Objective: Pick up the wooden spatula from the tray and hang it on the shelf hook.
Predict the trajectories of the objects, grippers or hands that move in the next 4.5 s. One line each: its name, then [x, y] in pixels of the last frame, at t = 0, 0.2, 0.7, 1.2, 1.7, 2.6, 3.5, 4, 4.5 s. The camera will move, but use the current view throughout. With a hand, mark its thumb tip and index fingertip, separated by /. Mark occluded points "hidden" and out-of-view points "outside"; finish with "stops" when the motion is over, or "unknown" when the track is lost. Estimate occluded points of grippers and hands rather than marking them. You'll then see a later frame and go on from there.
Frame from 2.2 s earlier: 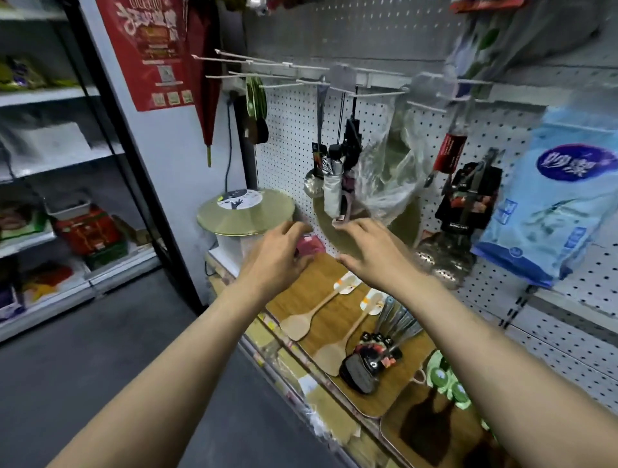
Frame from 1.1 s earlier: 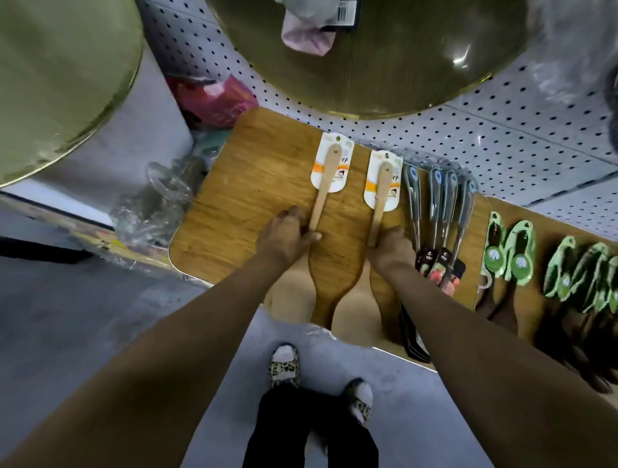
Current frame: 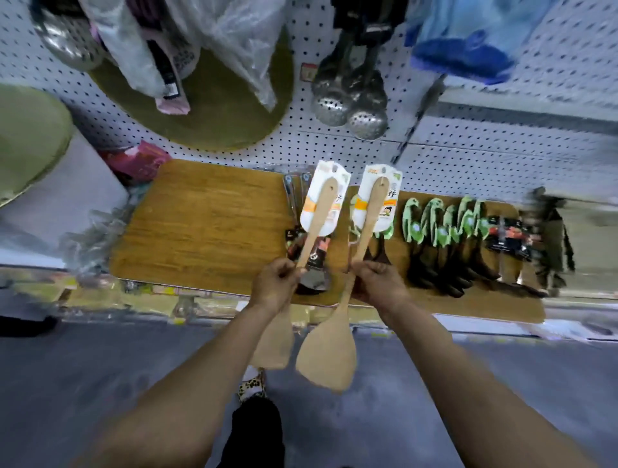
light wooden spatula with white card: [298, 270] [409, 285] outside outside outside outside outside outside outside
light wooden spatula with white card: [352, 275] [463, 301] outside outside outside outside hidden hidden hidden
left hand: [302, 272]/[297, 277] [418, 289]/[414, 295] outside outside outside outside outside outside outside
right hand: [350, 266]/[343, 276] [483, 298]/[471, 302] outside outside outside outside outside outside outside

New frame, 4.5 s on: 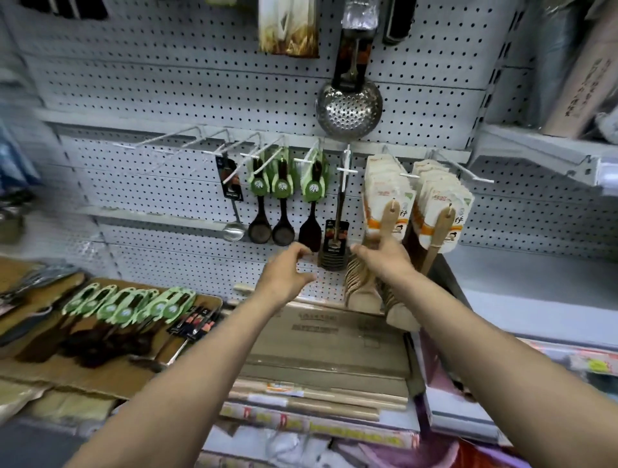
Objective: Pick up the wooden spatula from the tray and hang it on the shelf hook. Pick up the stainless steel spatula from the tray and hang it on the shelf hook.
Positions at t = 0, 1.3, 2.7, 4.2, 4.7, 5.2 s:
steel spatula with black label: hidden hidden outside [6, 304] outside outside
left hand: [317, 275]/[310, 252] outside outside [19, 289]/[10, 287] [5, 280]/[2, 284] outside
right hand: [350, 243]/[363, 236] outside outside [23, 284]/[28, 290] [8, 284]/[15, 289] outside

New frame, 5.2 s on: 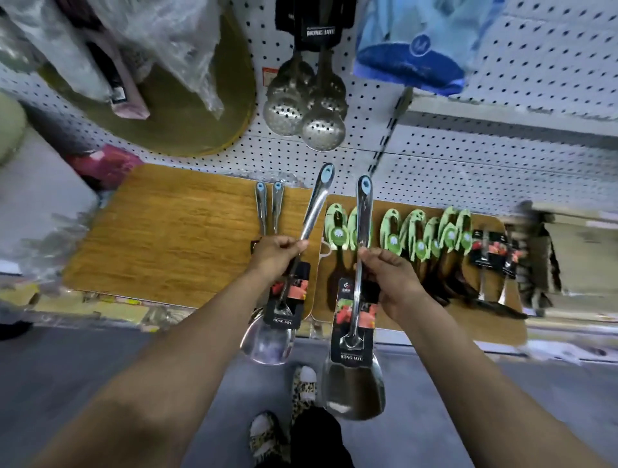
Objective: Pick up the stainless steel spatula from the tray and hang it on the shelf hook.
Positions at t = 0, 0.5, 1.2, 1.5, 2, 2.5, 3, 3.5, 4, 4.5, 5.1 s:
steel spatula with black label: [357, 294] [568, 392] outside outside outside outside outside outside outside hidden hidden
steel spatula with black label: [295, 265] [467, 332] outside outside outside outside outside outside outside outside outside
left hand: [309, 243]/[306, 250] [497, 310]/[489, 316] outside outside outside outside outside outside outside outside outside
right hand: [357, 252]/[361, 261] [577, 330]/[568, 340] outside outside outside outside outside outside outside outside outside

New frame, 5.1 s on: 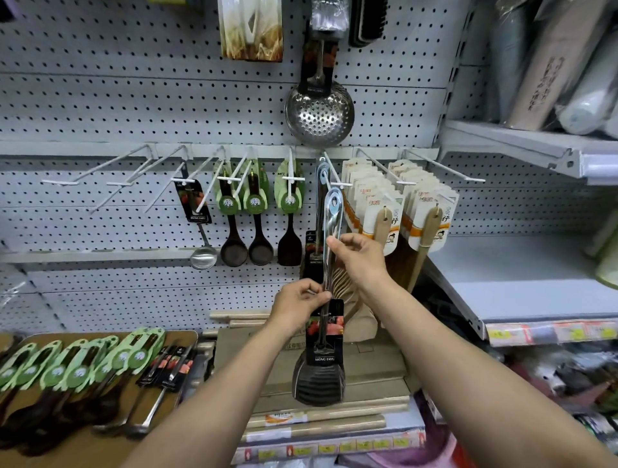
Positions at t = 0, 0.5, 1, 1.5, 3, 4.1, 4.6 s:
steel spatula with black label: [325, 297] [325, 259] [325, 246] [323, 246] hidden hidden hidden
left hand: [330, 295]/[325, 298] [325, 261]/[319, 264] [324, 251]/[317, 253] [306, 257]/[299, 245] outside outside outside
right hand: [326, 236]/[332, 241] [323, 218]/[329, 219] [322, 214]/[326, 214] [311, 227]/[328, 225] outside outside outside

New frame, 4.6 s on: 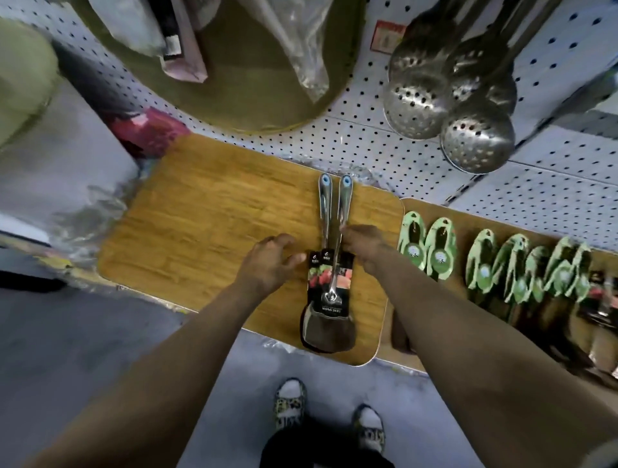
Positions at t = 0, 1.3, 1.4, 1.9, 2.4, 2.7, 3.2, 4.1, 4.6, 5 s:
steel spatula with black label: [336, 262] [456, 356] [518, 400] hidden hidden hidden hidden outside outside hidden
steel spatula with black label: [323, 259] [366, 304] [402, 334] outside hidden hidden hidden hidden hidden hidden
left hand: [302, 256]/[293, 246] [385, 274]/[378, 280] [428, 301]/[418, 308] outside unknown
right hand: [340, 228]/[342, 233] [464, 294]/[459, 304] [534, 332]/[523, 343] unknown

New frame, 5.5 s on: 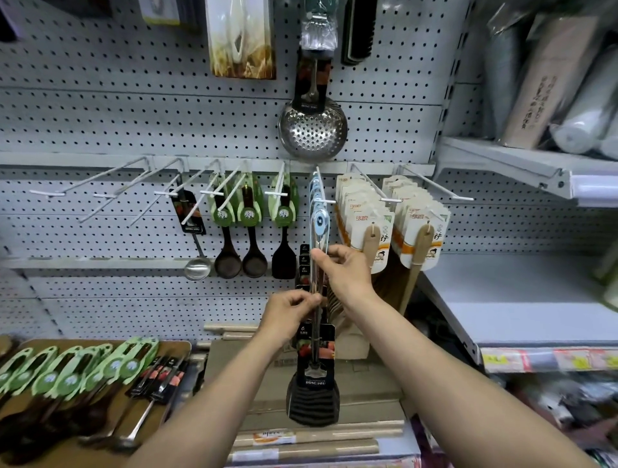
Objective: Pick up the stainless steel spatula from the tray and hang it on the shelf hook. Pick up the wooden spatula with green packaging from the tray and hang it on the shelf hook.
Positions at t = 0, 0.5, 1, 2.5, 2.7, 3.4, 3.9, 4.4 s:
steel spatula with black label: [317, 316] [310, 286] [310, 273] [243, 299] [243, 299] hidden hidden hidden
left hand: [321, 296]/[324, 303] [319, 276]/[318, 285] [318, 271]/[317, 279] outside outside outside outside outside
right hand: [314, 249]/[316, 259] [313, 235]/[313, 236] [313, 239]/[313, 239] outside outside outside outside outside

